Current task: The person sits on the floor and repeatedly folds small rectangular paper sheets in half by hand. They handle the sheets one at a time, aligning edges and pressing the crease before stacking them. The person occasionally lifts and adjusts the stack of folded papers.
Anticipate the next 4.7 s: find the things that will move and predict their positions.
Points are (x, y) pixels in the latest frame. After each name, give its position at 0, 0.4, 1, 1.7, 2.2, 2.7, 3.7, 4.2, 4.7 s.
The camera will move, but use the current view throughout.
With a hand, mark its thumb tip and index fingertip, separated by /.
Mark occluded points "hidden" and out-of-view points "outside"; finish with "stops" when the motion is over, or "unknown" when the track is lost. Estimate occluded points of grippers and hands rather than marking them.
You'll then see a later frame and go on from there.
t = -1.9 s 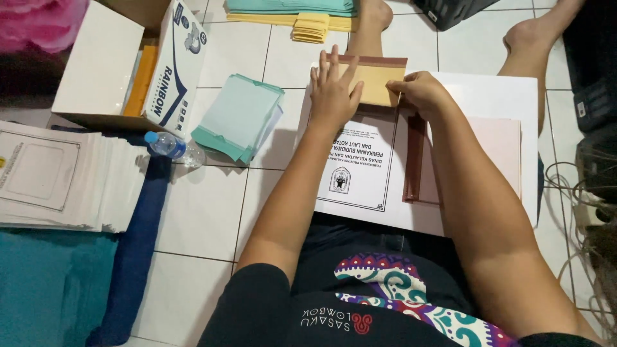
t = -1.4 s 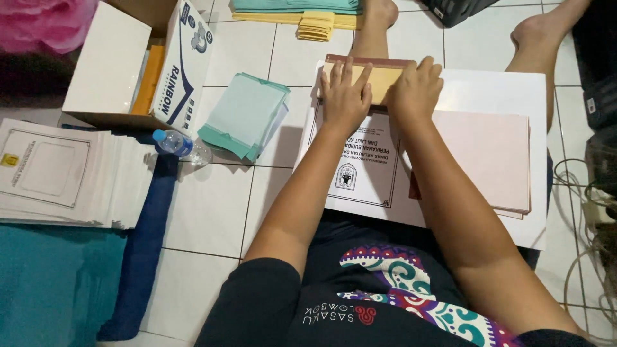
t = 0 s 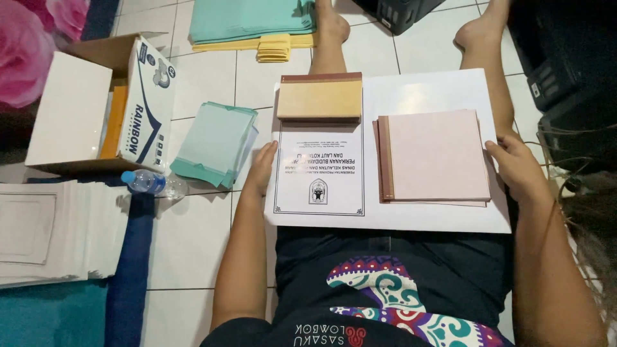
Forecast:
white printed board: (384, 152) (386, 152) (385, 95) (398, 74) (403, 82) (405, 98) (389, 88) stops
stack of folded yellow papers: (320, 97) (320, 97) (317, 32) (339, 54) (356, 64) (355, 80) (343, 88) (355, 49) (363, 53)
stack of pink sheets: (432, 159) (432, 159) (443, 99) (449, 64) (451, 86) (451, 97) (436, 81) stops
pink and yellow paper sheet: (434, 156) (434, 156) (445, 97) (452, 64) (454, 85) (454, 97) (438, 82) stops
left hand: (273, 146)/(275, 145) (281, 154)/(281, 146) (270, 95)/(270, 85) (293, 67)/(296, 60) (310, 80)/(314, 75) (312, 91)/(315, 93) (321, 76)/(306, 66) (309, 36)/(305, 25) (332, 57)/(327, 45)
right hand: (491, 146)/(490, 144) (494, 137)/(497, 137) (510, 82)/(511, 83) (513, 57)/(514, 59) (513, 79)/(516, 78) (510, 98)/(512, 97) (366, 111)/(366, 96) (378, 75)/(383, 53) (376, 45)/(394, 14)

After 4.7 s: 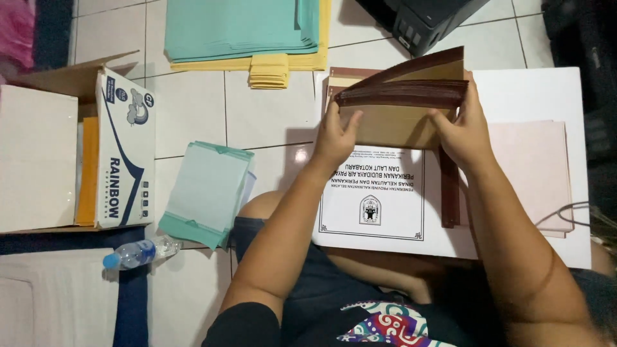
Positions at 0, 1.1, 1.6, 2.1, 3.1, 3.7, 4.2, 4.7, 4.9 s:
stack of folded yellow papers: (400, 106) (386, 107) (366, 119) (379, 120) (386, 124) (392, 122) (386, 96) stops
left hand: (362, 116)/(355, 100) (351, 110)/(329, 85) (337, 112)/(312, 101) (344, 116)/(329, 97) (351, 149)/(342, 107) (346, 147)/(342, 113) (356, 98)/(331, 84) (322, 87)/(304, 79) (307, 119)/(307, 128)
right hand: (426, 110)/(456, 68) (408, 115)/(436, 99) (391, 111)/(415, 84) (398, 136)/(418, 103) (426, 144)/(474, 91) (434, 147)/(438, 104) (423, 98)/(435, 101) (523, 121)/(535, 104) (603, 178)/(613, 171)

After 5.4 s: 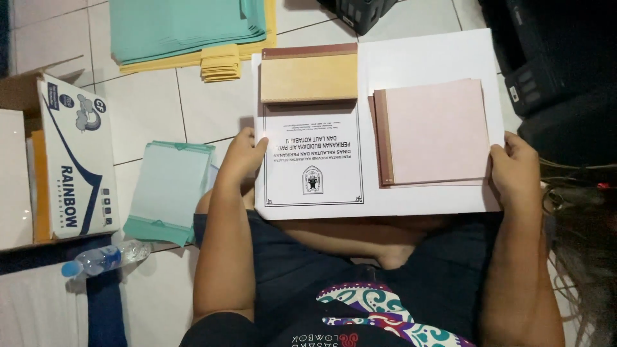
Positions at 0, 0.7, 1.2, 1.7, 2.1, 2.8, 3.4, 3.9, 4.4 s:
white printed board: (372, 130) (366, 135) (366, 128) (359, 116) (349, 116) (345, 155) (356, 156) stops
stack of folded yellow papers: (308, 75) (302, 74) (302, 75) (295, 71) (283, 72) (281, 111) (291, 115) stops
stack of pink sheets: (430, 135) (429, 161) (423, 137) (437, 124) (420, 127) (421, 177) (466, 176) stops
pink and yellow paper sheet: (431, 133) (427, 152) (422, 127) (419, 113) (406, 111) (406, 152) stops
left hand: (263, 142)/(255, 136) (256, 130)/(248, 132) (266, 132)/(258, 138) (257, 128)/(250, 132) (253, 129)/(244, 135) (242, 169)/(235, 173) (270, 176)/(235, 155) (403, 197)/(388, 158) (400, 196)/(391, 164)
right hand: (497, 150)/(502, 136) (472, 157)/(503, 134) (463, 129)/(473, 102) (469, 115)/(472, 89) (463, 114)/(466, 89) (462, 156)/(463, 129) (471, 157)/(470, 132) (459, 156)/(477, 141) (455, 160)/(475, 143)

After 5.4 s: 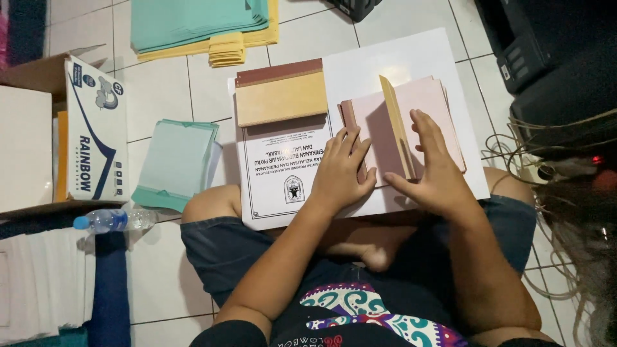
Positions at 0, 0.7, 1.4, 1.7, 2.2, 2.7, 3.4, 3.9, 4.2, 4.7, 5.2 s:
pink and yellow paper sheet: (388, 130) (373, 136) (378, 130) (377, 131) (381, 131) (377, 140) (380, 144) (379, 146) (377, 145) (378, 143) (373, 129)
left hand: (373, 169)/(369, 140) (359, 160)/(355, 130) (383, 132)/(382, 110) (383, 135)/(381, 108) (382, 135)/(379, 106) (385, 124)/(401, 94) (388, 117)/(396, 94) (389, 118)/(395, 97) (392, 122)/(394, 95) (394, 118)/(395, 94) (393, 146)/(390, 115)
right hand: (384, 178)/(411, 109) (382, 172)/(379, 143) (394, 148)/(392, 121) (388, 136)/(391, 109) (394, 154)/(397, 124) (386, 131)/(388, 106) (401, 141)/(391, 113) (399, 139)/(390, 116) (408, 149)/(401, 124) stops

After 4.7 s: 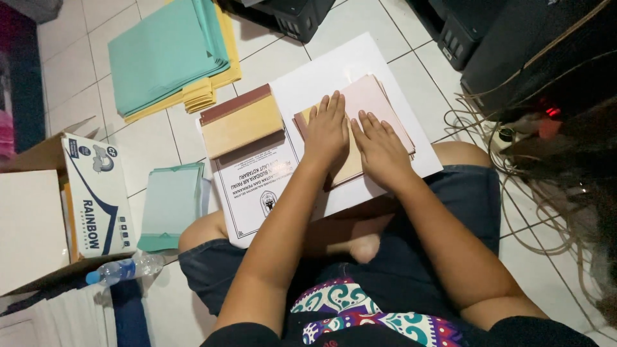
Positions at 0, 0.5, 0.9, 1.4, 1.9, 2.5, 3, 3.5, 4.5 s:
pink and yellow paper sheet: (339, 145) (329, 134) (325, 135) (326, 136) (327, 134) (326, 135) (328, 137) (327, 136) (276, 185)
left hand: (346, 119)/(343, 97) (350, 145)/(342, 118) (347, 147)/(339, 118) (352, 146)/(339, 117) (351, 146)/(338, 116) (376, 157)/(361, 121) (358, 154)/(343, 127) (365, 157)/(344, 125) (302, 213)/(294, 184)
right hand: (362, 143)/(352, 122) (364, 143)/(353, 120) (341, 120)/(335, 99) (348, 138)/(345, 118) (350, 126)/(345, 108) (366, 125)/(355, 110) (345, 125)/(341, 103) (351, 126)/(348, 102) (347, 120)/(348, 96)

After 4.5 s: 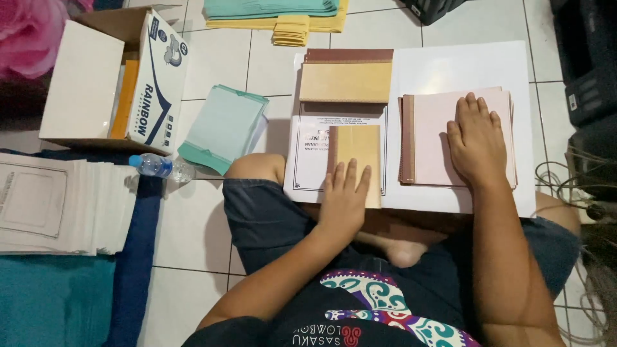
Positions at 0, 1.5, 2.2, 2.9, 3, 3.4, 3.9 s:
pink and yellow paper sheet: (355, 162) (339, 163) stops
pink and yellow paper sheet: (451, 137) (459, 138) (457, 138) (457, 134) (458, 135) (457, 134) (432, 138)
left hand: (361, 199)/(367, 167) (456, 149)/(456, 117) (463, 155)/(457, 116) (469, 156)/(455, 116) (470, 161)/(455, 115) (448, 143)/(452, 116) (445, 143)/(449, 116)
right hand: (453, 125)/(464, 100) (487, 151)/(496, 128) (508, 152)/(510, 127) (532, 136)/(504, 114) (549, 134)/(516, 111) (504, 142)/(466, 132) (457, 156)/(447, 145)

